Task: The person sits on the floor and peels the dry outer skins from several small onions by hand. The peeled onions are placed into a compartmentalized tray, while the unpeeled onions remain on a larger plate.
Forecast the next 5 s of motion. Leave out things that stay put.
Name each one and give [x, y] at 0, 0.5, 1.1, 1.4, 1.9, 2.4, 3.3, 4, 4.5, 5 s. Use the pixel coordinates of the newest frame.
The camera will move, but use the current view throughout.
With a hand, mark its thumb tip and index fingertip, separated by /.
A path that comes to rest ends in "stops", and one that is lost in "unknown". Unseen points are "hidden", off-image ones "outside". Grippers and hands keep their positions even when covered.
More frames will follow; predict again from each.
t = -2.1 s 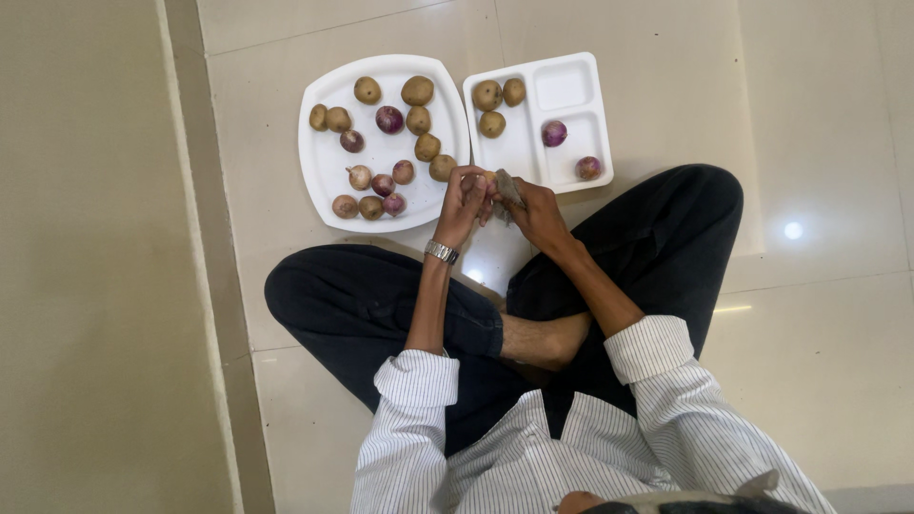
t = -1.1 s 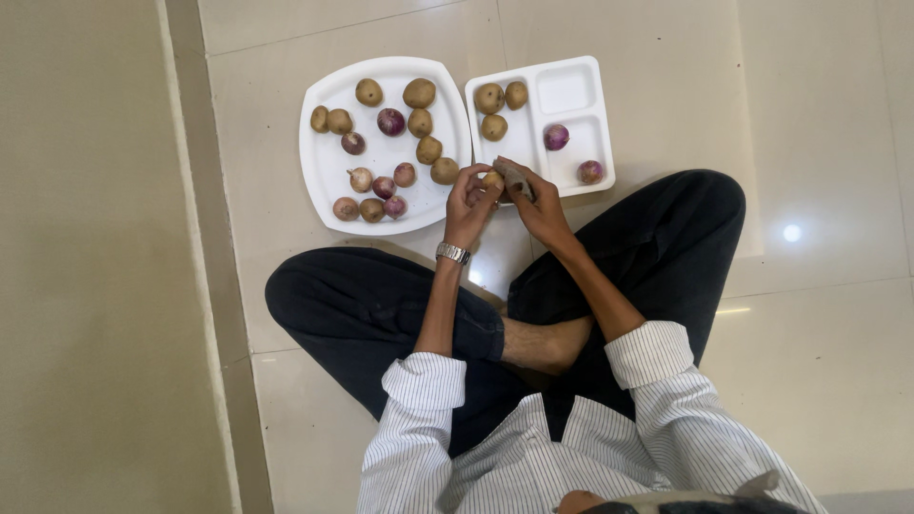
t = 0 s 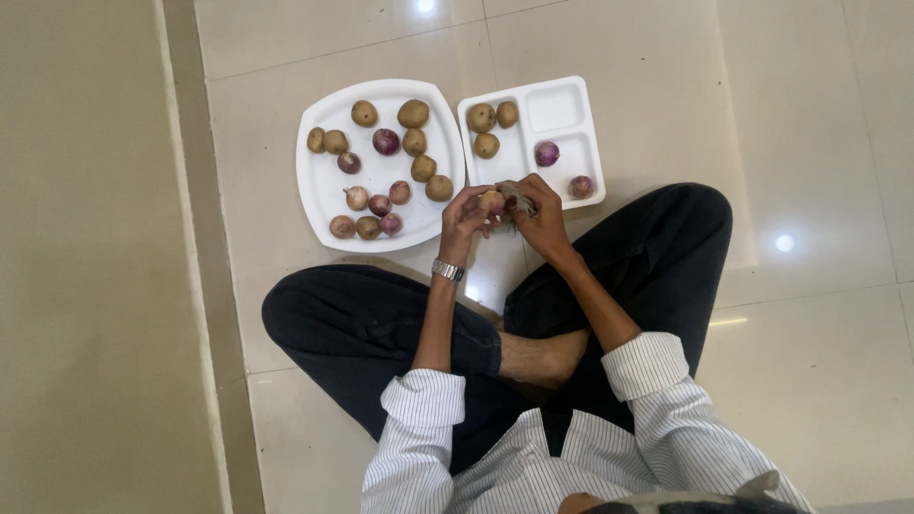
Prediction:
small grey cloth: [517, 200] [495, 216] [509, 209] [508, 210] [498, 212] [497, 206] [491, 202] [496, 214] [499, 200] [500, 206]
left hand: [488, 201]/[492, 188] [470, 195]/[480, 206] [489, 201]/[493, 189] [491, 206]/[493, 189] [475, 194]/[493, 204] [473, 201]/[489, 206] [476, 201]/[474, 195] [477, 198]/[484, 206] [497, 214]/[485, 197] [487, 205]/[484, 193]
right hand: [515, 211]/[505, 187] [492, 216]/[490, 201] [508, 214]/[507, 188] [521, 220]/[506, 188] [515, 226]/[493, 193] [505, 222]/[490, 189] [490, 221]/[484, 183] [492, 225]/[485, 189] [505, 190]/[489, 192] [496, 213]/[490, 190]

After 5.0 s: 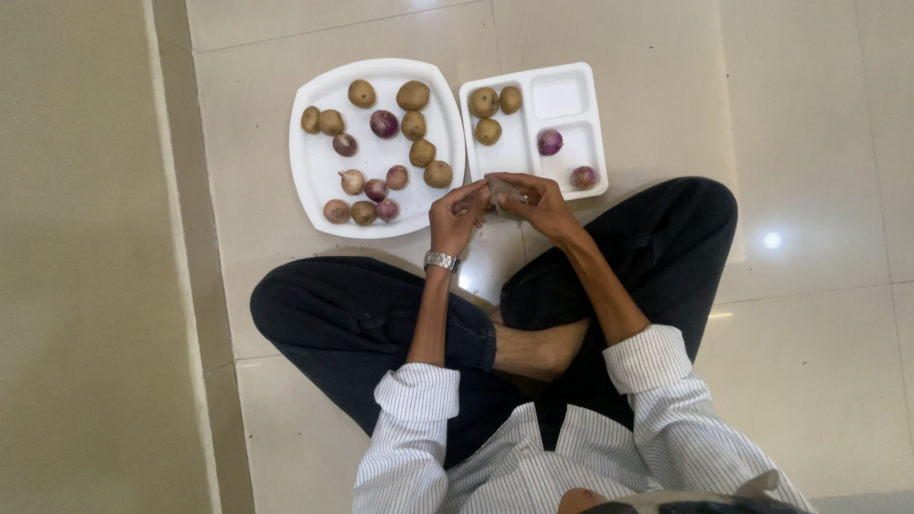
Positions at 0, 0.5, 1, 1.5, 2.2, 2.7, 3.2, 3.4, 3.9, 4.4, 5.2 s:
small grey cloth: [503, 194] [502, 195] [502, 195] [506, 199] [490, 227] [471, 254] [423, 314] [438, 296] hidden hidden [416, 297]
left hand: [489, 193]/[486, 180] [491, 193]/[487, 185] [489, 194]/[488, 184] [486, 191]/[485, 184] [579, 174]/[589, 151] [592, 202]/[594, 167] [655, 334]/[640, 299] [654, 311]/[647, 281] [548, 290]/[541, 264] [455, 240]/[450, 226] [552, 247]/[545, 265]
right hand: [498, 201]/[493, 178] [501, 198]/[492, 180] [496, 198]/[493, 185] [496, 202]/[493, 186] [491, 246]/[485, 228] [468, 269]/[458, 252] [436, 296]/[423, 291] [448, 289]/[439, 283] [451, 276]/[450, 273] [418, 289]/[420, 282] [418, 303]/[413, 294]

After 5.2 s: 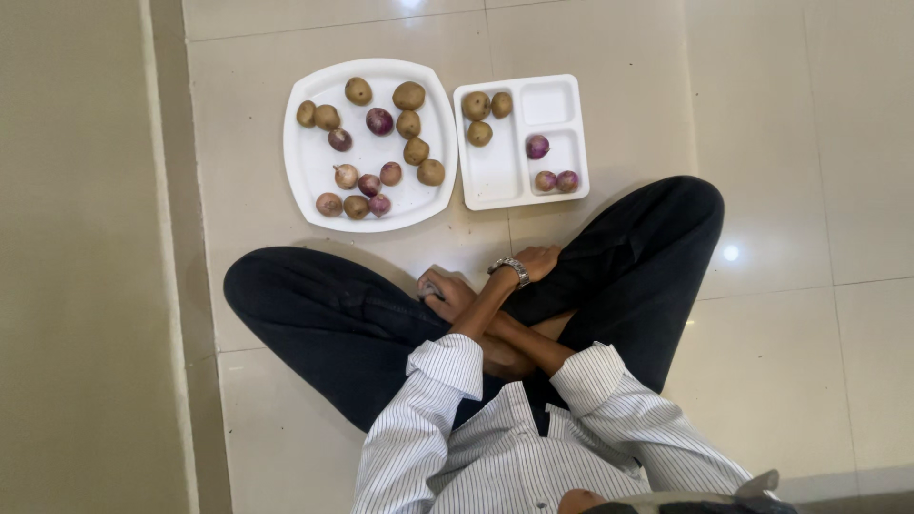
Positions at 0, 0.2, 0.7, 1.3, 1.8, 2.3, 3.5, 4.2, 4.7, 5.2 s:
small pinkish-brown onion: [390, 173] [390, 173] [392, 174] [394, 176] [420, 174] [488, 212] hidden [498, 211] [489, 199] [484, 216]
small grey cloth: [427, 290] [434, 284] [490, 236] [527, 203] [527, 201] [515, 212] [494, 217] [504, 198] stops
left hand: [557, 248]/[547, 266] [556, 251]/[553, 258] [427, 177]/[420, 165] [401, 195]/[390, 164] [434, 188]/[413, 165] [489, 199]/[490, 203] [472, 198]/[476, 211] [502, 221]/[503, 201] [496, 202]/[487, 188] [495, 211]/[489, 212]
right hand: [429, 297]/[424, 287] [434, 290]/[429, 280] [489, 237]/[487, 223] [518, 194]/[521, 210] [505, 202]/[526, 183] [515, 206]/[510, 196] [490, 237]/[490, 199] [519, 192]/[495, 197] [511, 207]/[508, 183] [504, 217]/[505, 191]

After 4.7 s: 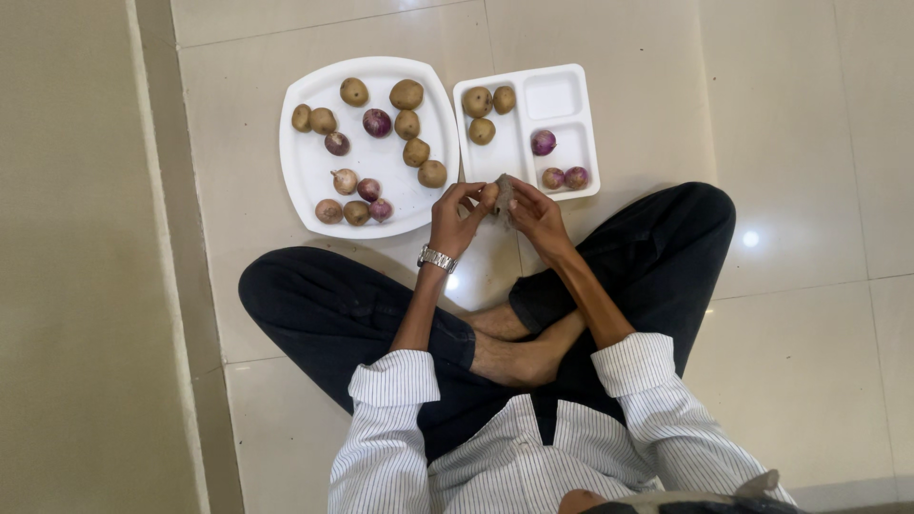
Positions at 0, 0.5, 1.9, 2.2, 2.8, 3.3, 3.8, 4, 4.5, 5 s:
small grey cloth: [504, 197] [502, 203] [506, 205] [511, 200] [513, 195] [495, 211] [493, 210] [498, 208] [508, 203] [503, 219]
left hand: [493, 200]/[484, 187] [493, 209]/[488, 211] [505, 222]/[488, 199] [497, 212]/[489, 192] [484, 189]/[490, 206] [481, 186]/[488, 196] [478, 187]/[483, 205] [480, 187]/[482, 208] [476, 183]/[482, 200] [481, 186]/[482, 210]
right hand: [509, 205]/[506, 180] [503, 215]/[503, 189] [506, 209]/[496, 200] [511, 206]/[500, 191] [513, 197]/[505, 184] [500, 218]/[498, 194] [495, 224]/[489, 194] [497, 219]/[498, 187] [493, 222]/[500, 189] [514, 230]/[496, 198]

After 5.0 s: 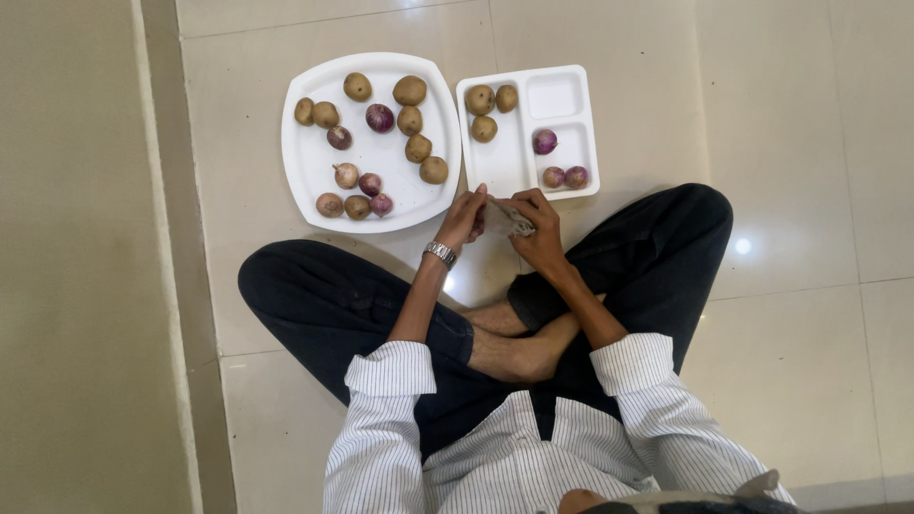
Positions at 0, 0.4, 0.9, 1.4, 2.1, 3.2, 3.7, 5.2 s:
small grey cloth: [506, 218] [499, 223] [499, 216] [516, 206] [507, 205] [504, 197] [498, 187] [516, 191]
left hand: [484, 185]/[484, 209] [479, 187]/[477, 205] [479, 186]/[480, 200] [487, 196]/[484, 196] [495, 216]/[480, 191] [498, 214]/[493, 186] [485, 201]/[471, 182] [488, 199]/[485, 184]
right hand: [516, 230]/[499, 197] [511, 239]/[492, 204] [512, 229]/[500, 193] [515, 222]/[508, 191] [515, 198]/[505, 200] [515, 193]/[499, 183] [519, 200]/[508, 170] [518, 195]/[510, 193]

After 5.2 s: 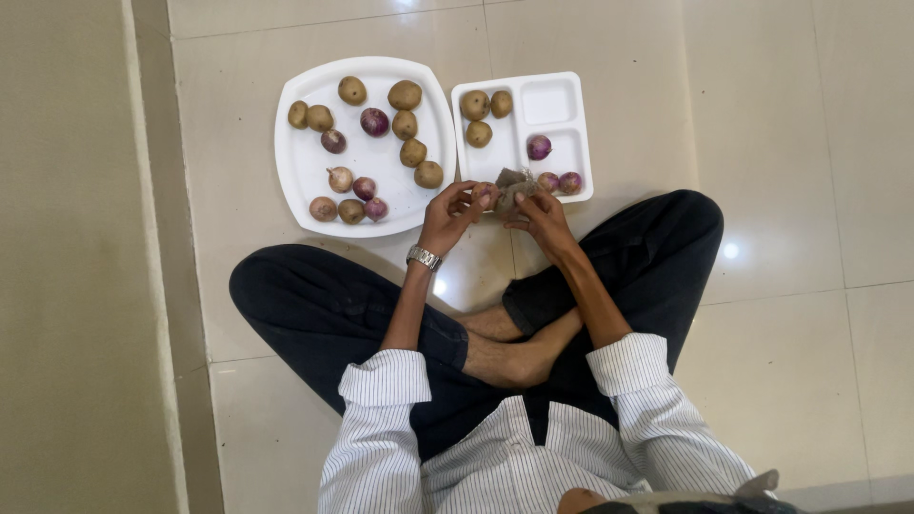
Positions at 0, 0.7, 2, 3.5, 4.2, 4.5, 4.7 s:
left hand: [487, 202]/[483, 186] [485, 207]/[481, 201] [486, 206]/[478, 194] [493, 221]/[483, 200] [490, 224]/[484, 201] [492, 215]/[483, 199] [494, 211]/[482, 194]
right hand: [516, 197]/[509, 195] [502, 215]/[498, 196] [500, 212]/[496, 196] [499, 223]/[499, 195] [503, 224]/[499, 201] [506, 216]/[502, 197] [497, 223]/[497, 196]

